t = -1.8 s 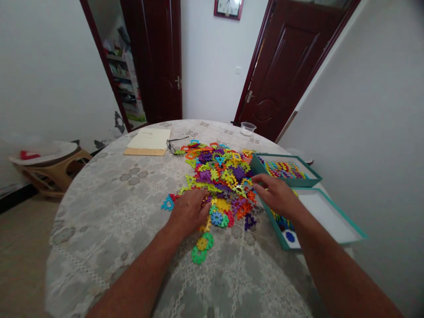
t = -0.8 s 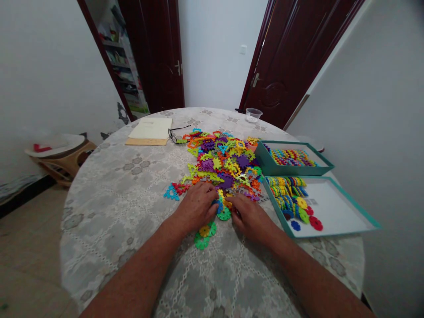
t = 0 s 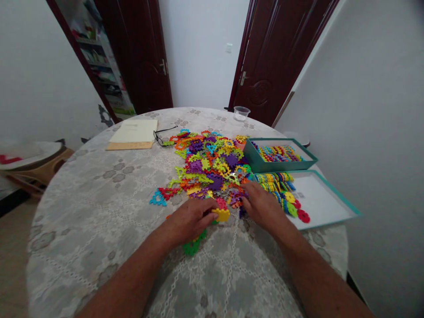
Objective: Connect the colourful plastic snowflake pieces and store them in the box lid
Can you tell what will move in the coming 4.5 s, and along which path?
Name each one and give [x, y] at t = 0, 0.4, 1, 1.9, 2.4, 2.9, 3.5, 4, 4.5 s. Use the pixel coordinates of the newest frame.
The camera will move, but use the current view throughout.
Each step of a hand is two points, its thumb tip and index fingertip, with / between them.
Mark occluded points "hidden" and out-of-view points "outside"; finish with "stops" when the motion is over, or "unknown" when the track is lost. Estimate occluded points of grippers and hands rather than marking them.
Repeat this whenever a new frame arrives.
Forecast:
solid yellow square piece: [221, 215] [223, 218] [221, 216] [219, 215] [219, 216] [219, 217] [220, 225] [216, 210] [212, 198]
left hand: [215, 215]/[217, 216] [218, 218]/[219, 220] [216, 217]/[217, 218] [214, 215]/[215, 217] [213, 216]/[216, 217] [214, 217]/[219, 218] [213, 225]/[218, 229] [212, 213]/[211, 214] [208, 202]/[210, 198]
right hand: [244, 197]/[239, 188] [238, 204]/[235, 196] [237, 206]/[232, 198] [240, 192]/[236, 189] [230, 197]/[234, 198] [233, 198]/[234, 199] [237, 189]/[237, 191] [228, 204]/[222, 202] [227, 203]/[219, 197]

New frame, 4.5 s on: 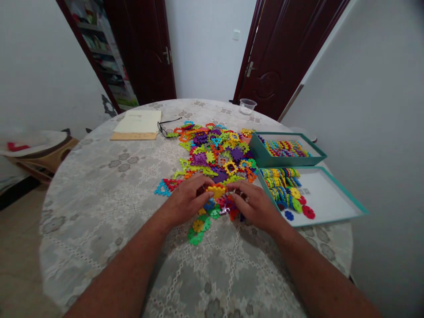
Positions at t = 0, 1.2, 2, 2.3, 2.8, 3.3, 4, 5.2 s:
solid yellow square piece: [217, 190] [215, 194] [145, 160] [154, 160] [162, 161] [123, 160] [125, 160] [134, 157]
bunch of purple and red triangle pieces: hidden hidden [241, 202] [241, 201] [223, 211] [187, 204] [173, 193] [160, 187]
orange triangle piece: [175, 209] [175, 209] [175, 209] [175, 209] [175, 209] [172, 212] [162, 202] hidden
left hand: [212, 193]/[214, 190] [214, 197]/[213, 195] [145, 162]/[142, 159] [153, 162]/[151, 160] [162, 162]/[161, 161] [121, 162]/[120, 161] [123, 162]/[123, 161] [134, 159]/[132, 158]
right hand: [232, 196]/[224, 190] [238, 190]/[230, 183] [239, 209]/[240, 204] [239, 210]/[237, 198] [216, 220]/[217, 214] [185, 212]/[187, 202] [172, 201]/[175, 196] [162, 196]/[167, 186]

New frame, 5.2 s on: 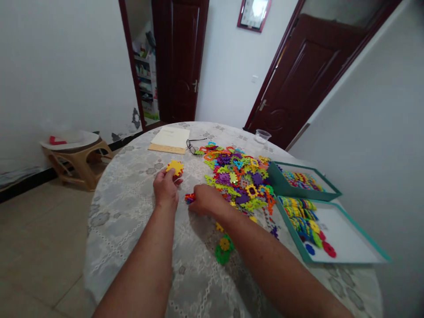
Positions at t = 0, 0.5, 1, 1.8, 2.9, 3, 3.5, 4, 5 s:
solid yellow square piece: [175, 167] [176, 167] [177, 168] [178, 168] [184, 169] [185, 169] [187, 169] [232, 208] [231, 225]
yellow square window piece: [224, 221] [224, 221] [224, 221] [224, 221] [224, 221] [224, 221] [229, 226] [238, 210] hidden
bunch of purple and red triangle pieces: [190, 198] [187, 203] [200, 199] [277, 154] [266, 161] stops
light blue triangle piece: hidden [187, 210] [196, 206] hidden hidden hidden hidden hidden hidden
blue round snowflake piece: [234, 222] [234, 222] [234, 222] [234, 222] [234, 222] [233, 225] [239, 225] [245, 225] [255, 226]
left hand: [175, 169]/[172, 168] [176, 169]/[172, 167] [177, 169]/[173, 167] [179, 171]/[176, 168] [185, 170]/[181, 168] [185, 170]/[182, 169] [188, 170]/[184, 168] [232, 210]/[231, 207] [228, 229]/[229, 226]
right hand: [192, 207]/[196, 198] [192, 211]/[192, 203] [195, 213]/[202, 206] [276, 138]/[276, 141] [231, 230]/[226, 213] [228, 231]/[224, 214] [234, 228]/[230, 216] [246, 208]/[246, 208] [256, 212]/[251, 213]

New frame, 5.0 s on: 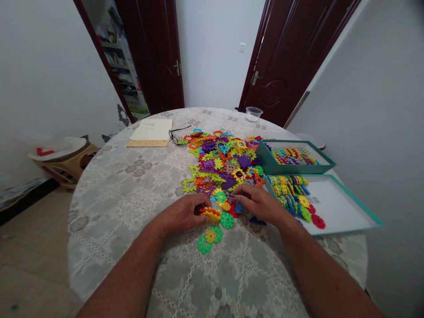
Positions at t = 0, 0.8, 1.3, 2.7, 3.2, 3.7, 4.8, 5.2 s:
yellow square frame piece: hidden hidden hidden hidden [238, 179] [239, 180] [238, 187] [238, 187]
left hand: [208, 218]/[210, 215] [216, 215]/[218, 209] [216, 214]/[218, 209] [215, 214]/[218, 211] [216, 215]/[219, 210] [213, 214]/[214, 210] stops
right hand: [237, 198]/[232, 199] [237, 201]/[235, 201] [237, 196]/[233, 196] [232, 197]/[227, 195] [243, 190]/[241, 184] [243, 191]/[239, 185] [240, 203]/[244, 196] [242, 204]/[244, 197]

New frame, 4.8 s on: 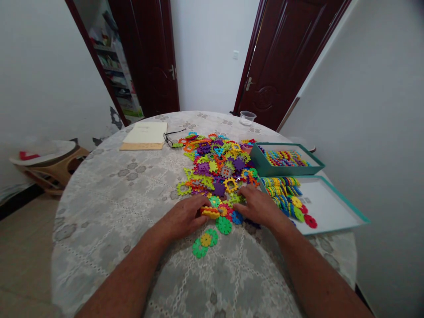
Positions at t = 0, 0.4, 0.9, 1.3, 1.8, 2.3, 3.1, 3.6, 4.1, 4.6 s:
solid yellow square piece: [211, 213] [210, 212] [210, 212] [211, 212] [210, 213] [211, 212] [210, 212] [210, 211] [211, 203] [264, 155]
lime green toothed piece: [234, 200] [235, 201] [235, 202] [236, 194] [225, 206] [226, 209] [227, 206] [254, 138] [247, 141] [247, 141]
left hand: [210, 216]/[209, 213] [210, 217]/[209, 212] [211, 216]/[209, 214] [210, 216]/[209, 214] [210, 216]/[210, 214] [208, 216]/[209, 214] [208, 215]/[210, 213] [206, 214]/[208, 214] [209, 210]/[212, 200] [201, 194]/[199, 199]
right hand: [235, 205]/[239, 198] [237, 207]/[240, 199] [245, 205]/[243, 202] [247, 195]/[245, 196] [229, 210]/[230, 208] [230, 217]/[230, 211] [231, 206]/[226, 206] [254, 139]/[255, 133] [220, 209]/[212, 194] [264, 162]/[262, 158]

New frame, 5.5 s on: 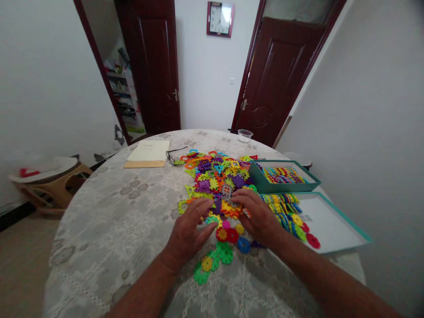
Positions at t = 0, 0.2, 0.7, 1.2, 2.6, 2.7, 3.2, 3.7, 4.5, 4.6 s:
yellow square frame piece: [235, 210] [235, 210] [235, 210] [235, 210] [235, 210] [235, 210] [235, 210] [233, 214] [236, 221] [234, 224]
left hand: [213, 222]/[212, 204] [213, 224]/[219, 216] [208, 223]/[216, 219] [208, 222]/[215, 218] [193, 203]/[194, 203] [193, 204]/[194, 204] [197, 207]/[199, 206] [202, 213]/[205, 212] [211, 225]/[213, 220] [213, 226]/[214, 220]
right hand: [241, 212]/[230, 202] [228, 225]/[218, 214] [242, 187]/[238, 189] [241, 197]/[228, 190] [269, 168]/[265, 170] [269, 170]/[264, 170] [248, 209]/[244, 202] [239, 221]/[237, 207] [243, 220]/[240, 218] [240, 223]/[237, 222]

